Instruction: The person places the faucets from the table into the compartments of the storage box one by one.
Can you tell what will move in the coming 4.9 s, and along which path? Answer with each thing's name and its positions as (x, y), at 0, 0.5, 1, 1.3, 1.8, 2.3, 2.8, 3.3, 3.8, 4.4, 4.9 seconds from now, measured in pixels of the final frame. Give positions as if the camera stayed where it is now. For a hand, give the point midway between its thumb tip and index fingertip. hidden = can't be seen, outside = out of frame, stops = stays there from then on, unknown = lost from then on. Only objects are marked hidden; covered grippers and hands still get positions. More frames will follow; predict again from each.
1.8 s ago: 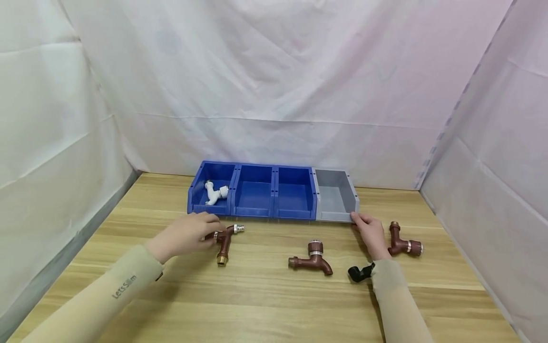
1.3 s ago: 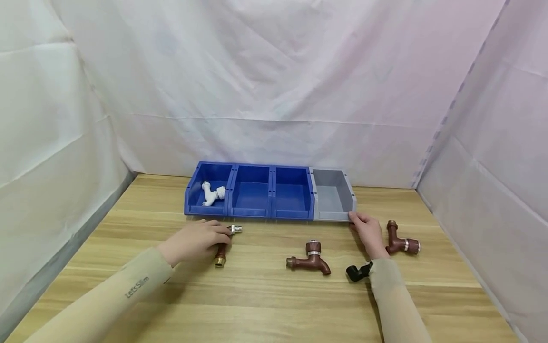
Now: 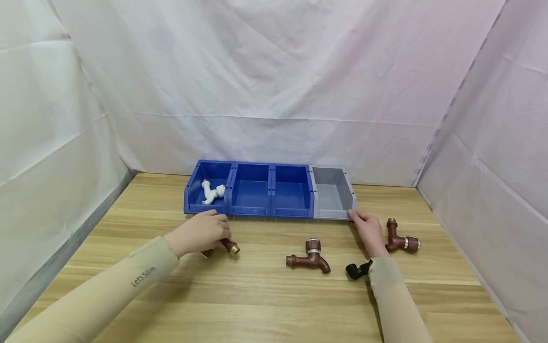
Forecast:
brown faucet with silver nozzle: (221, 239) (221, 242) (227, 234) (230, 228) (235, 217) (234, 218) (234, 217) (235, 214) (238, 210) (239, 208) (242, 204)
left hand: (223, 244) (227, 246) (231, 235) (233, 227) (237, 215) (236, 216) (235, 215) (237, 211) (239, 207) (239, 203) (242, 199)

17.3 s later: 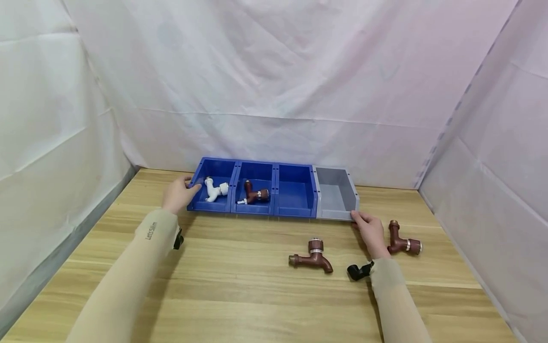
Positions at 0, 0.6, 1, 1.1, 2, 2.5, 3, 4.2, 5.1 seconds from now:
right hand: (355, 212) (355, 212) (355, 212) (355, 212) (355, 212) (364, 208) (389, 204) (412, 234) (400, 232)

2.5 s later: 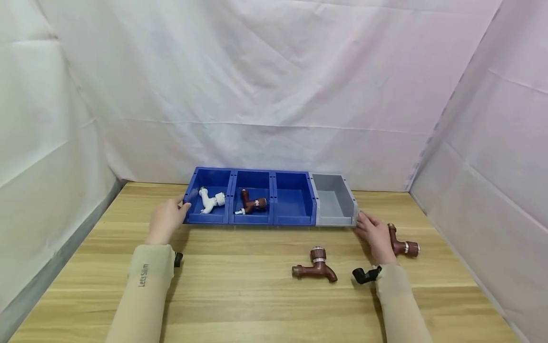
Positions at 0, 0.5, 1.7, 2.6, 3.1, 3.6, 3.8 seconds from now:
right hand: (363, 213) (388, 209) (410, 238) (399, 236) stops

